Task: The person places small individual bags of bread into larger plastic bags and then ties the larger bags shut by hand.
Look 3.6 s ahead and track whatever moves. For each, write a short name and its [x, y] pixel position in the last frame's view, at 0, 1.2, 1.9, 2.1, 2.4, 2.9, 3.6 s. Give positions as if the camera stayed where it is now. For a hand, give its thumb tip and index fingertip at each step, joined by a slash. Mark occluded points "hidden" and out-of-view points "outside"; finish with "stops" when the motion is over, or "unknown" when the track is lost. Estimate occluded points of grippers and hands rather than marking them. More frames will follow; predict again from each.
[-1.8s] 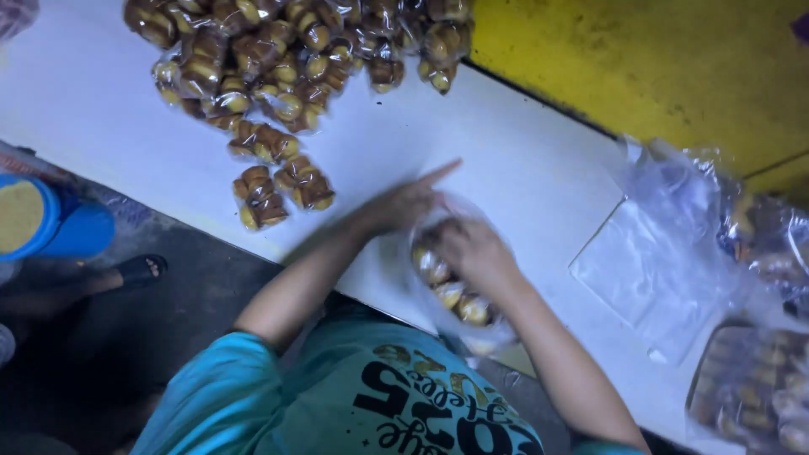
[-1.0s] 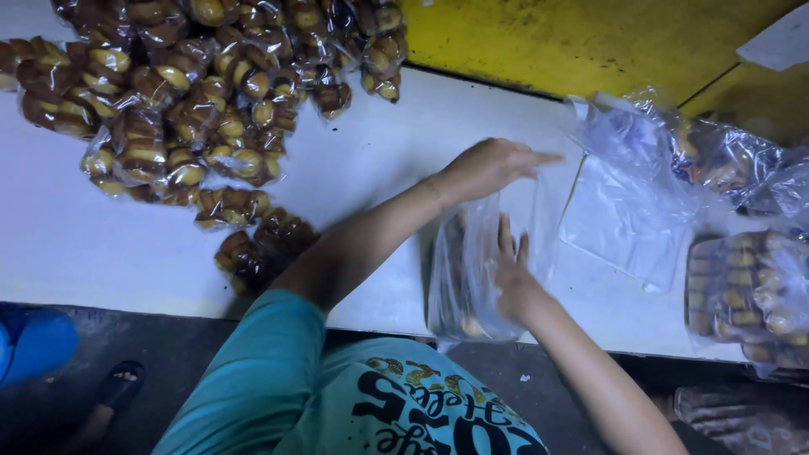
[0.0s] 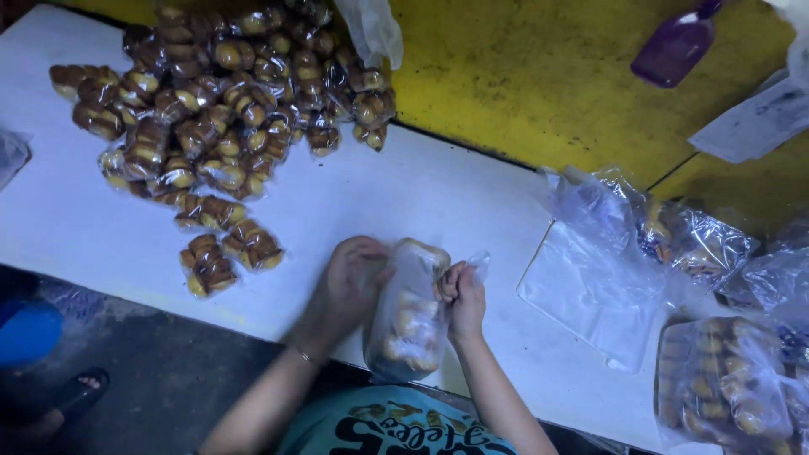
large clear bag of bread packs: [410, 310] [374, 295] [413, 309] [412, 308] [411, 313] [404, 296] [410, 290]
large clear bag of bread packs: [720, 382] [720, 382] [720, 382] [720, 382] [720, 382] [720, 382] [653, 381]
left hand: [391, 276]/[372, 245] [396, 260]/[404, 258] [409, 277]/[414, 273] [428, 295]/[421, 299] [419, 290]/[422, 302] [409, 283]/[414, 281] [436, 289]/[412, 281]
right hand: [477, 259]/[454, 280] [386, 279]/[398, 233] [423, 301]/[420, 308] [449, 280]/[456, 284] [427, 293]/[425, 276] [412, 286]/[414, 283] [707, 354]/[721, 361]

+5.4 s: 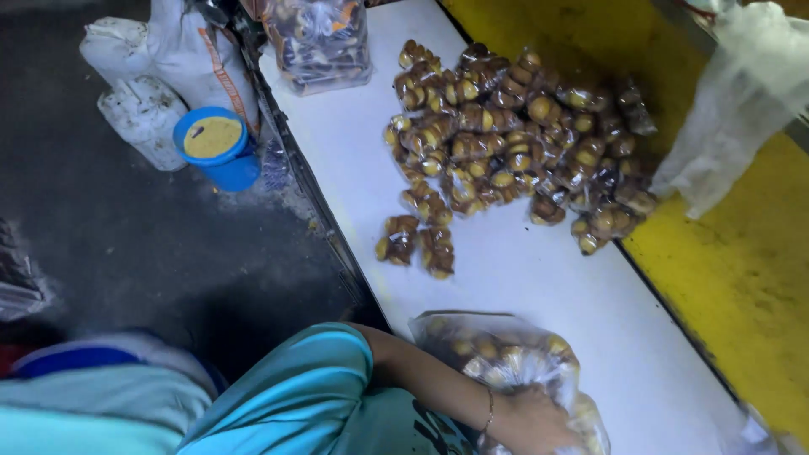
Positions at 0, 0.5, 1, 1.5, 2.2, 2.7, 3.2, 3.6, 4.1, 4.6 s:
large clear bag of bread packs: [493, 356] [404, 175] [310, 74] [310, 86] stops
large clear bag of bread packs: [550, 417] [463, 229] [354, 119] [360, 134] stops
pile of small bread packs: [518, 145] [518, 145] [540, 158] [527, 156] [572, 224] [546, 203] [577, 290] [598, 322] [599, 319] [606, 314]
small wrapped bread pack: [398, 240] [398, 240] [398, 240] [406, 247] [431, 259] hidden hidden hidden hidden hidden
small wrapped bread pack: [418, 58] [418, 58] [418, 58] [418, 58] [418, 58] [427, 73] [482, 132] [539, 180] hidden hidden
left hand: outside/[581, 440] [469, 237]/[471, 241] [354, 98]/[350, 90] [398, 233]/[418, 209] [413, 247]/[448, 238] [421, 147]/[423, 136] [487, 172]/[482, 139] [499, 267]/[513, 236] [539, 388]/[573, 377] outside

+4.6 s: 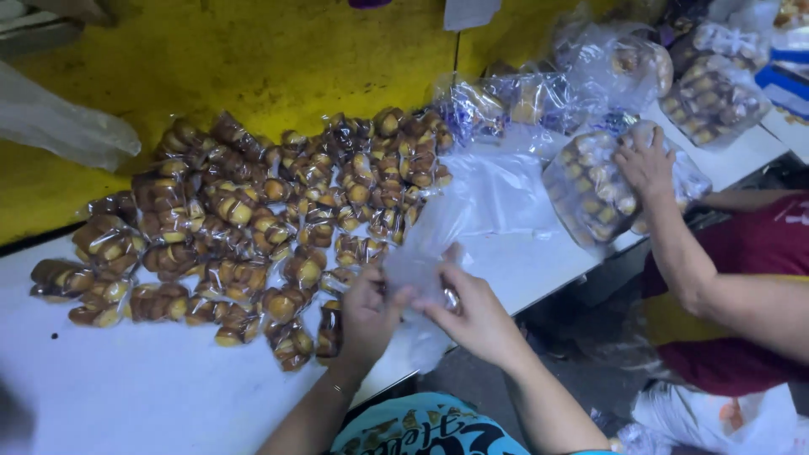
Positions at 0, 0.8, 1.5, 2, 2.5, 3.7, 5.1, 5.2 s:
large clear plastic bag for bread packs: [423, 259] [334, 398] [450, 250] [469, 206] [392, 324] [276, 393] outside [122, 449]
small wrapped bread pack: hidden hidden hidden hidden hidden hidden [267, 353] [280, 343]
left hand: [401, 287]/[387, 281] [317, 423]/[329, 422] [402, 268]/[378, 237] [451, 276]/[450, 251] [328, 338]/[340, 315] [216, 389]/[221, 389] [68, 433]/[100, 436] [92, 422]/[123, 429]
right hand: [416, 312]/[422, 258] [362, 383]/[362, 387] [521, 255]/[532, 219] [475, 250]/[478, 228] [429, 290]/[419, 285] [369, 253]/[371, 243] [253, 359]/[265, 345] [287, 373]/[291, 328]

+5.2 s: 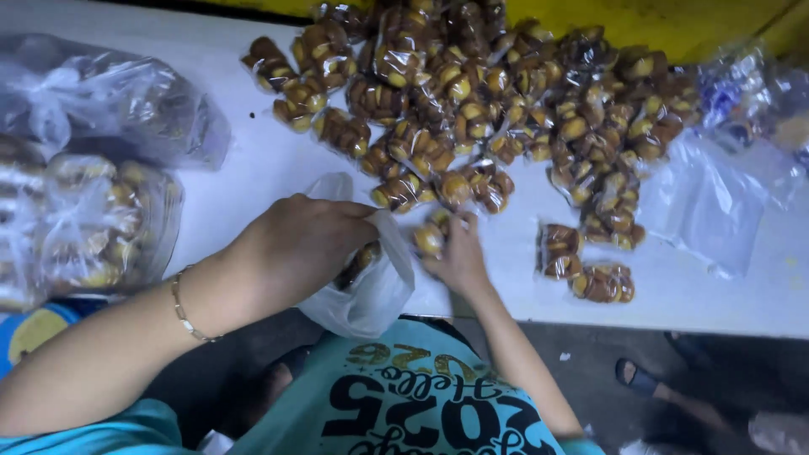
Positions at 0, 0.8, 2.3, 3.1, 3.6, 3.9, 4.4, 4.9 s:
large clear plastic bag for bread packs: [358, 269] [534, 312] [368, 275] [390, 278] [371, 263] [305, 278] [273, 270] [423, 267]
small wrapped bread pack: [434, 236] [546, 323] hidden hidden hidden hidden hidden hidden
small wrapped bread pack: [559, 250] [573, 263] hidden hidden hidden hidden hidden hidden
small wrapped bread pack: [487, 186] [487, 186] [487, 186] [464, 236] [393, 273] [326, 277] hidden hidden
small wrapped bread pack: [401, 192] [401, 192] [401, 192] [401, 192] [401, 192] [401, 192] [401, 184] [429, 256]
left hand: [351, 235]/[355, 251] [507, 271]/[531, 264] [311, 250]/[351, 227] [350, 238]/[350, 216] [323, 199]/[328, 183] [298, 196]/[314, 173] [270, 177]/[300, 136] [449, 176]/[457, 113]
right hand: [430, 266]/[447, 229] [573, 244]/[588, 236] [387, 252]/[380, 243] [467, 254]/[464, 201] [422, 321]/[402, 314] [394, 165]/[409, 134] [411, 209]/[423, 158] [433, 280]/[426, 256]

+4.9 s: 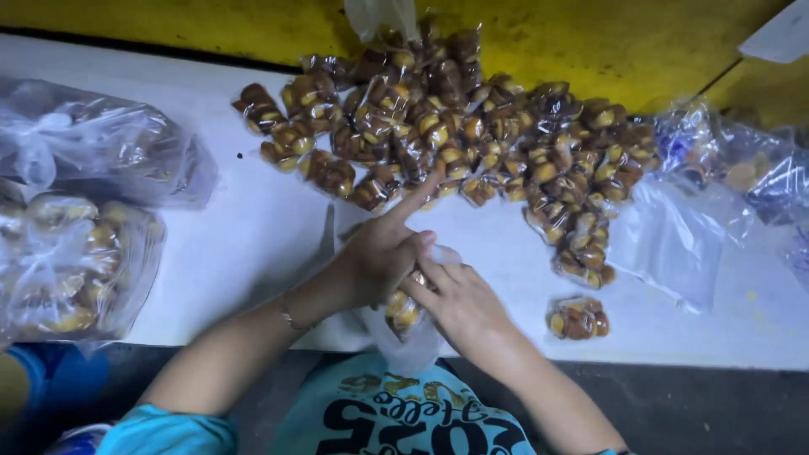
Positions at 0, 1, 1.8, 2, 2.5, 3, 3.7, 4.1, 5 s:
large clear plastic bag for bread packs: [404, 310] [454, 287] [488, 297] [478, 306] [498, 292] [478, 297] [482, 299] [481, 284] [483, 294]
left hand: [428, 228]/[435, 168] [441, 187]/[441, 156] [445, 283]/[437, 276] [465, 257]/[458, 268] [481, 280]/[456, 247] [463, 240]/[474, 271] [495, 250]/[479, 248] [474, 235]/[457, 242] [495, 277]/[497, 291]
right hand: [415, 320]/[408, 297] [443, 237]/[434, 232] [549, 287]/[568, 292] [562, 277]/[552, 268] [572, 253]/[547, 270] [514, 253]/[540, 228] [516, 256]/[510, 235] [524, 327]/[513, 319] [510, 288]/[512, 285]

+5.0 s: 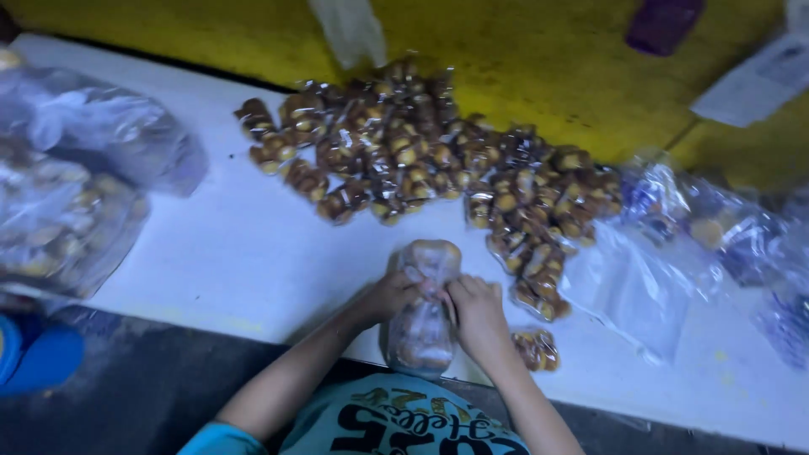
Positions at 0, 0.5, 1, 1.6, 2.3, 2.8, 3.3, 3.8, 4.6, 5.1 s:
large clear plastic bag for bread packs: [423, 307] [441, 303] [382, 286] [375, 293] [666, 391] outside stops
empty clear plastic bag: hidden hidden hidden hidden [679, 297] [642, 304] [598, 304] [539, 303] [702, 431] outside
left hand: [428, 285]/[430, 300] [428, 280]/[445, 281] [393, 274]/[375, 282] [388, 271]/[383, 286] [646, 282]/[642, 280] [623, 293]/[622, 290] unknown
right hand: [439, 295]/[444, 296] [456, 283]/[459, 288] unknown

